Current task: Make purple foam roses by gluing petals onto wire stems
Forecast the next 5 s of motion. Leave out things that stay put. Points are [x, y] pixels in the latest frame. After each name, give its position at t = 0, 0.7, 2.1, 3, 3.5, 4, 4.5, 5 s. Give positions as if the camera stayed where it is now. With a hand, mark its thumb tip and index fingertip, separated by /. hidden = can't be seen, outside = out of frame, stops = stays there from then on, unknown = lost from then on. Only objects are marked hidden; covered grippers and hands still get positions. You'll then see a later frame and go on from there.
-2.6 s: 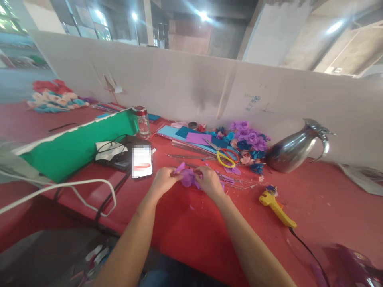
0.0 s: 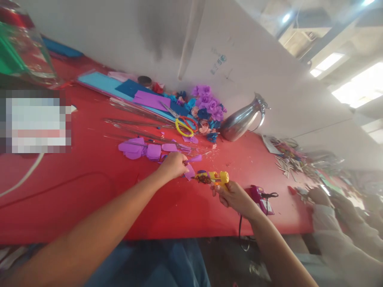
purple foam rosebud on wire stem: [196, 159] [197, 161] [197, 161] [196, 159] [190, 151] [189, 132] [193, 134] [196, 139]
yellow hot glue gun: [215, 178] [214, 177] [214, 179] [227, 164] [230, 168] stops
purple foam petal: [190, 172] [190, 172] [190, 172] [190, 173] [187, 161] [201, 143] [205, 140] [202, 142]
left hand: [185, 170]/[186, 170] [186, 173]/[186, 171] [186, 173]/[185, 171] [186, 174]/[188, 169] [184, 161]/[188, 155] [188, 141]/[188, 145] [194, 146]/[189, 147] [197, 148]/[191, 148]
right hand: [213, 185]/[214, 195] [211, 184]/[217, 194] [211, 187]/[221, 198] [221, 171]/[225, 173] [191, 159]/[186, 156] [208, 142]/[203, 141] [211, 141]/[206, 140] [208, 141]/[201, 139]

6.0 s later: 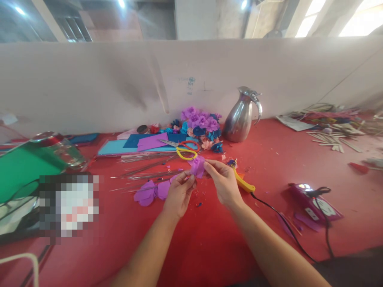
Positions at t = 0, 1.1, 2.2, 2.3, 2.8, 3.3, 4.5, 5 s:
right hand: [205, 164]/[202, 163] [197, 173]/[193, 171] [196, 174]/[195, 170] [192, 176]/[191, 172] [193, 175]/[193, 173] [196, 173]/[197, 175] stops

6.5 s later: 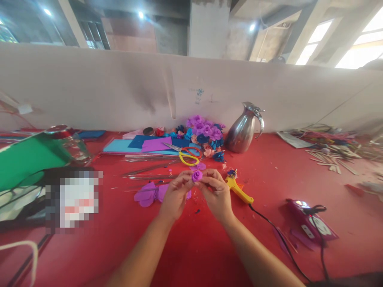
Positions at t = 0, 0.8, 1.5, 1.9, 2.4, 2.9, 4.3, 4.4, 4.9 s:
purple foam rosebud on wire stem: [197, 175] [197, 175] [199, 180] [197, 184] [194, 176] [189, 167] [173, 162] [172, 162] [181, 172]
small purple foam piece: hidden hidden hidden hidden hidden hidden [236, 223] [221, 212] [189, 191]
right hand: [196, 183]/[193, 181] [199, 180]/[196, 183] [198, 181]/[198, 185] [194, 188]/[203, 179] [194, 186]/[197, 183] [191, 185]/[189, 183] [242, 221]/[237, 222] [226, 211]/[222, 212] [190, 190]/[186, 188]

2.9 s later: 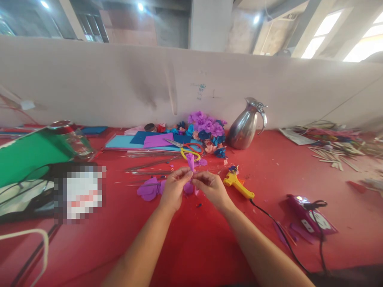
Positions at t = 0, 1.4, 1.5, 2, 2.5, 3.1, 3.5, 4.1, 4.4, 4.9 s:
purple foam rosebud on wire stem: [191, 162] [175, 158] [174, 158] [182, 167] [190, 173] [190, 175] [190, 174] [143, 154] [111, 170] [117, 169]
small purple foam piece: hidden [237, 216] [221, 206] [190, 186] hidden hidden hidden hidden hidden hidden
right hand: [192, 180]/[191, 178] [242, 215]/[237, 216] [226, 205]/[223, 206] [191, 185]/[187, 183] [201, 182]/[195, 178] [197, 175]/[196, 176] [203, 183]/[195, 182] [182, 185]/[183, 189] [160, 194]/[155, 194] [153, 186]/[150, 187]

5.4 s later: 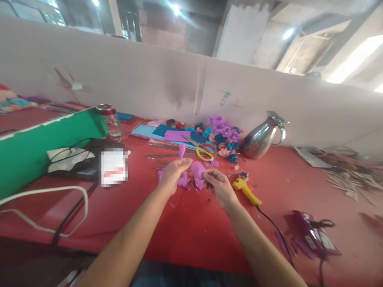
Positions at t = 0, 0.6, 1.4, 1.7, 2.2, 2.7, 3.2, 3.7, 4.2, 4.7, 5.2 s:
purple foam rosebud on wire stem: [182, 151] [213, 166] [219, 169] stops
yellow hot glue gun: [247, 191] [243, 183] [241, 199] [242, 200] [243, 198] [245, 197] [248, 197] [242, 200] stops
rounded purple foam petal: [197, 169] [220, 186] [217, 190] stops
left hand: [192, 161]/[192, 164] [222, 182]/[220, 184] [216, 185]/[216, 188] [214, 188]/[216, 189] stops
right hand: [203, 174]/[204, 176] [249, 194]/[248, 186] [237, 206]/[244, 218] [238, 207]/[244, 218] [238, 204]/[248, 218] [240, 202]/[246, 215] [242, 202]/[246, 213] [238, 205]/[239, 210] [235, 208]/[237, 210] stops

